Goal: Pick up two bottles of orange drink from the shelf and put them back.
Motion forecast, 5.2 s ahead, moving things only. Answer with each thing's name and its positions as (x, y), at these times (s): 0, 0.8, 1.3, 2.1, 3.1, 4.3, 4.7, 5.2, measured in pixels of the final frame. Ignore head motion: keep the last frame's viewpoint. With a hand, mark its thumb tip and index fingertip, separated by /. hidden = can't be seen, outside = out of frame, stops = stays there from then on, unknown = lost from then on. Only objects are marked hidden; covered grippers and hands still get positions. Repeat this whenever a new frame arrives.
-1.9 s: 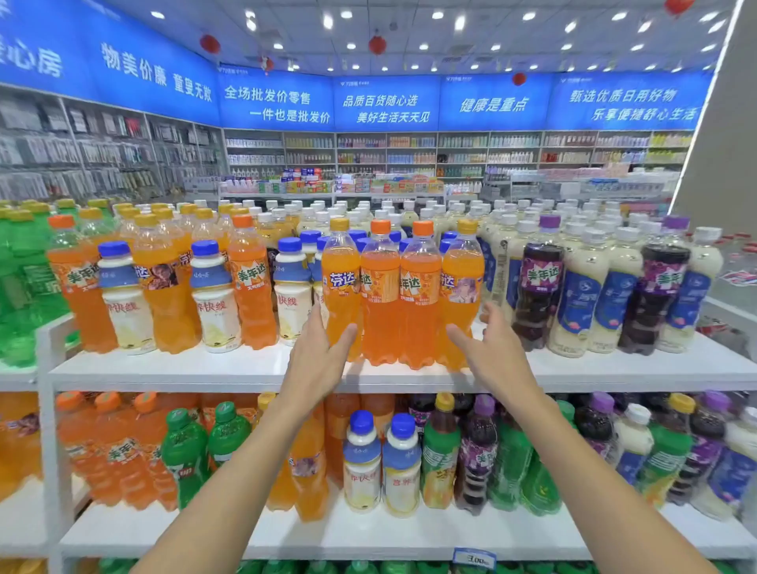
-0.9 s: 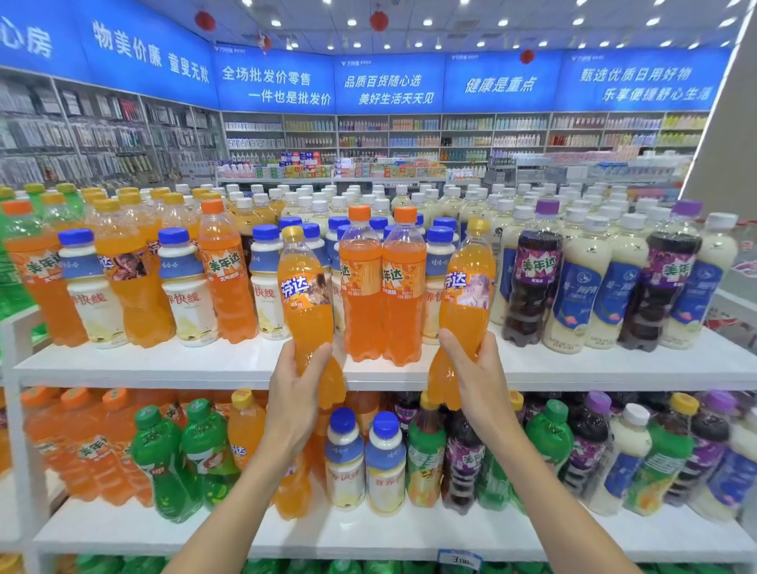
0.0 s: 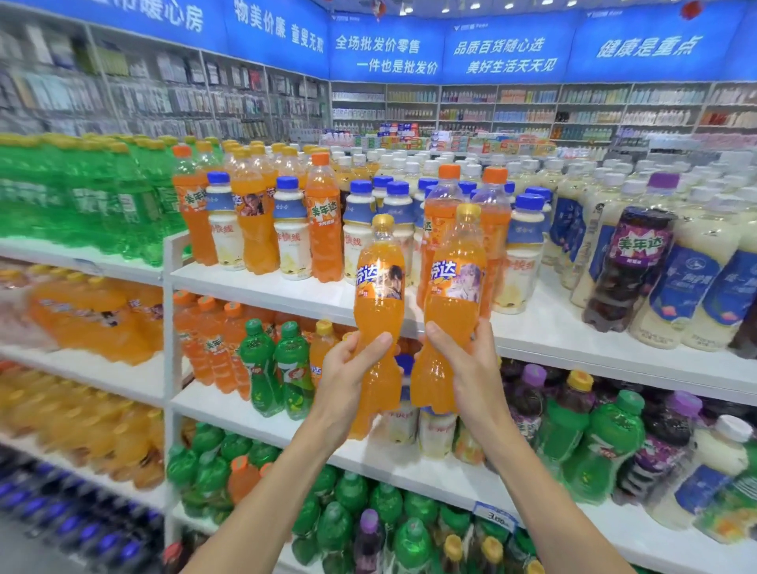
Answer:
yellow-capped Fanta bottle: (380, 310) (192, 276) (188, 271) (175, 219) (177, 211) (300, 227) (310, 226) (318, 228)
yellow-capped Fanta bottle: (452, 308) (255, 279) (247, 276) (225, 224) (227, 220) (331, 231) (335, 231) (342, 231)
left hand: (392, 336)/(393, 336) (206, 294)/(224, 302) (202, 288)/(216, 287) (193, 246)/(197, 237) (195, 238)/(175, 226) (297, 255)/(298, 240) (308, 253)/(304, 235) (318, 257)/(309, 240)
right hand: (425, 328)/(440, 313) (232, 304)/(250, 291) (227, 294)/(245, 280) (205, 249)/(223, 232) (198, 236)/(239, 221) (310, 252)/(331, 238) (316, 252)/(336, 236) (320, 251)/(344, 238)

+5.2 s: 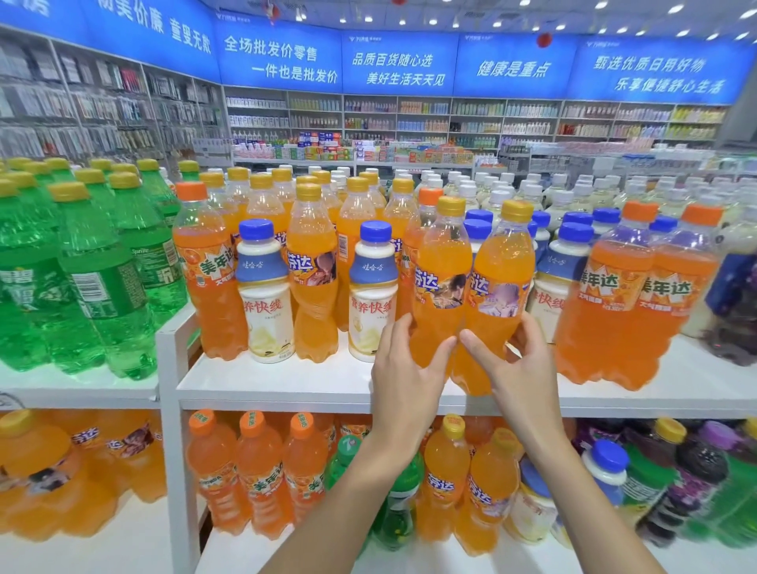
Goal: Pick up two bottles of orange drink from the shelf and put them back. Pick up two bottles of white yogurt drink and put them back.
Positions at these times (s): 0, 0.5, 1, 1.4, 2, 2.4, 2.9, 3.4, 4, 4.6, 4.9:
yellow-capped Fanta bottle: (496, 299) (496, 299) (496, 300) (500, 302) (518, 318) (344, 323) (248, 289) (255, 281) (261, 267) stops
blue-capped white yogurt drink bottle: (265, 292) (265, 292) (265, 292) (258, 281) (247, 306) (189, 369) (28, 359) (42, 356) (74, 362) (106, 364) (131, 366)
left hand: (452, 336)/(410, 308) (354, 305)/(327, 278) (282, 268)/(233, 246) (287, 272)/(241, 254) (280, 279)/(246, 263) (218, 314)/(193, 305) (124, 311)/(124, 297) (135, 313)/(135, 301) (153, 321)/(154, 309) (180, 323)/(181, 309) (200, 327)/(201, 309)
right hand: (467, 332)/(489, 306) (465, 332)/(490, 306) (467, 331)/(489, 307) (470, 334)/(491, 309) (475, 366)/(497, 329) (302, 381)/(334, 322) (208, 321)/(265, 294) (226, 316)/(283, 293) (246, 306)/(285, 301) (321, 294)/(351, 277) (345, 281)/(393, 259)

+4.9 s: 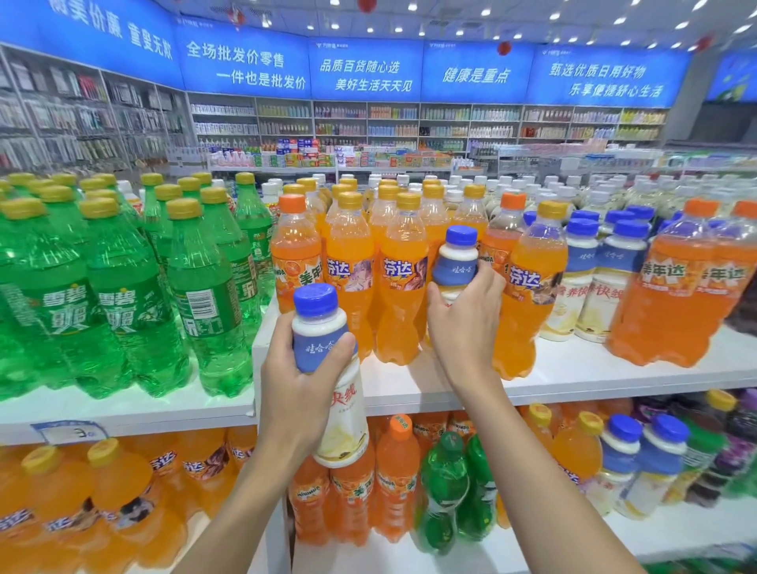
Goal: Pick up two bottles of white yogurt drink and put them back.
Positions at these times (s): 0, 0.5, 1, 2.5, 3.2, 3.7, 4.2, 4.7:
blue-capped white yogurt drink bottle: (329, 376) (323, 380) (346, 375) (627, 330) (606, 313) (596, 314) (593, 313) (575, 307)
blue-capped white yogurt drink bottle: (454, 284) (453, 287) (455, 314) (691, 335) (657, 313) (649, 310) (636, 307) (629, 302)
left hand: (348, 335)/(331, 319) (341, 340)/(325, 324) (365, 331)/(350, 317) (662, 301)/(620, 268) (633, 292)/(581, 260) (610, 330)/(568, 282) (604, 350)/(566, 301) (598, 345)/(549, 318)
right hand: (431, 285)/(475, 261) (432, 285)/(473, 262) (434, 305)/(477, 268) (663, 318)/(696, 283) (624, 327)/(666, 272) (626, 351)/(659, 297) (612, 351)/(646, 303) (603, 343)/(636, 300)

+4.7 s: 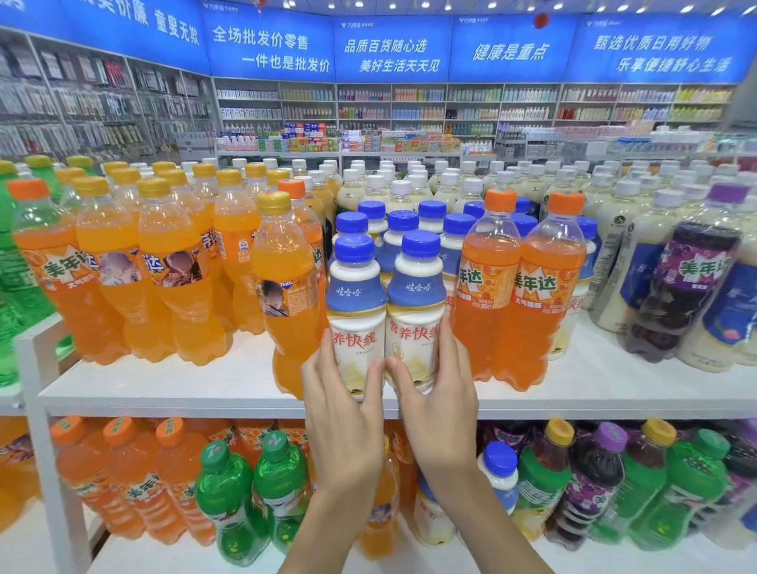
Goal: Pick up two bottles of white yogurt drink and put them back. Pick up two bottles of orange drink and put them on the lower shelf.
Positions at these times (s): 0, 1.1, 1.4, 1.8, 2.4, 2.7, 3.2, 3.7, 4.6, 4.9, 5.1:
orange-capped Mirinda bottle: (485, 285) (485, 285) (485, 285) (485, 285) (484, 286) (488, 288) (518, 357) (395, 448) outside outside outside
orange-capped Mirinda bottle: (542, 292) (542, 292) (542, 292) (542, 292) (540, 292) (545, 294) (577, 356) (486, 438) outside outside outside
left hand: (378, 359)/(328, 325) (367, 356)/(327, 325) (368, 363)/(329, 326) (431, 369)/(405, 328) (500, 336)/(456, 289) (512, 346)/(460, 290) (551, 418)/(501, 352) (444, 506)/(393, 441) outside outside outside
right hand: (396, 356)/(444, 308) (387, 348)/(432, 310) (393, 354)/(436, 306) (462, 365)/(477, 331) (512, 330)/(538, 307) (522, 331)/(536, 308) (577, 383)/(553, 355) (494, 470)/(458, 440) outside outside outside

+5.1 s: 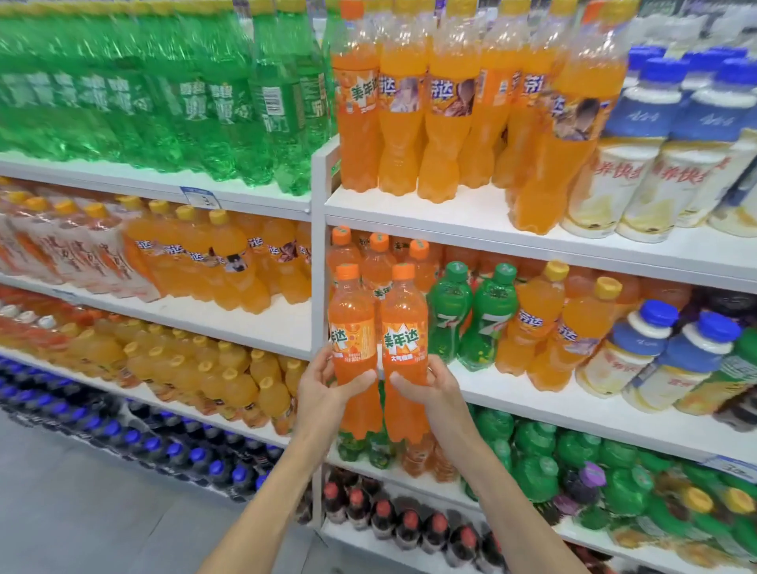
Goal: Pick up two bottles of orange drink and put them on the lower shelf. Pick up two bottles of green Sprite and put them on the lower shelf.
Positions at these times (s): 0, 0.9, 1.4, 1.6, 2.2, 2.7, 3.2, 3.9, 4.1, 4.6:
orange-capped Mirinda bottle: (354, 352) (345, 301) (349, 302) stops
orange-capped Mirinda bottle: (405, 353) (383, 312) stops
left hand: (375, 378)/(353, 345) (363, 328)/(340, 297) (364, 333)/(341, 302) (364, 331)/(340, 303) (366, 328)/(344, 308) (368, 327)/(346, 308) (381, 358)/(355, 349) (458, 340)/(434, 326) (459, 336)/(434, 328) (458, 344)/(436, 322)
right hand: (389, 377)/(398, 357) (364, 335)/(384, 314) (364, 333)/(396, 319) (365, 333)/(396, 317) (367, 331)/(395, 317) (369, 330)/(395, 315) (378, 356)/(417, 334) (471, 334)/(498, 318) (467, 330)/(500, 318) (463, 334)/(489, 333)

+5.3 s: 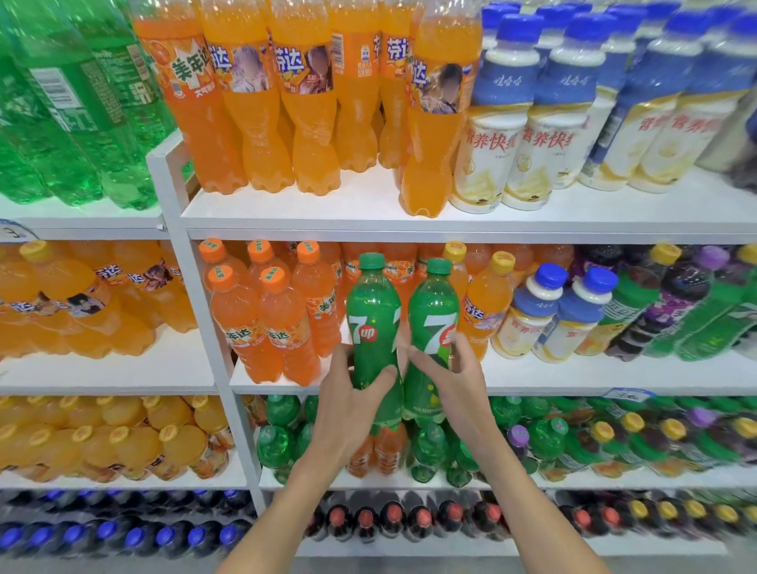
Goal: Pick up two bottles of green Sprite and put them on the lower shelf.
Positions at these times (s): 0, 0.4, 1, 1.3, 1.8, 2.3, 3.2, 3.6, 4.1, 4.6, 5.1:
green 7up bottle: (375, 340) (410, 367) (447, 412) (475, 420) (535, 388) (543, 425) outside outside (490, 572) (458, 375) (451, 338)
green 7up bottle: (431, 340) (467, 364) (511, 420) (544, 431) (605, 402) (594, 417) outside outside (553, 571) (519, 381) (505, 344)
left hand: (393, 366)/(376, 349) (419, 379)/(411, 371) (460, 427)/(443, 408) (482, 433)/(467, 421) (542, 407)/(519, 392) (545, 445)/(522, 431) outside outside outside/(469, 551) (474, 400)/(446, 369) (465, 362)/(440, 329)
right hand: (407, 346)/(426, 350) (444, 363)/(453, 363) (482, 405)/(504, 391) (510, 414)/(531, 402) (571, 396)/(580, 368) (564, 421)/(563, 393) outside outside outside/(516, 529) (487, 391)/(497, 359) (473, 357)/(494, 332)

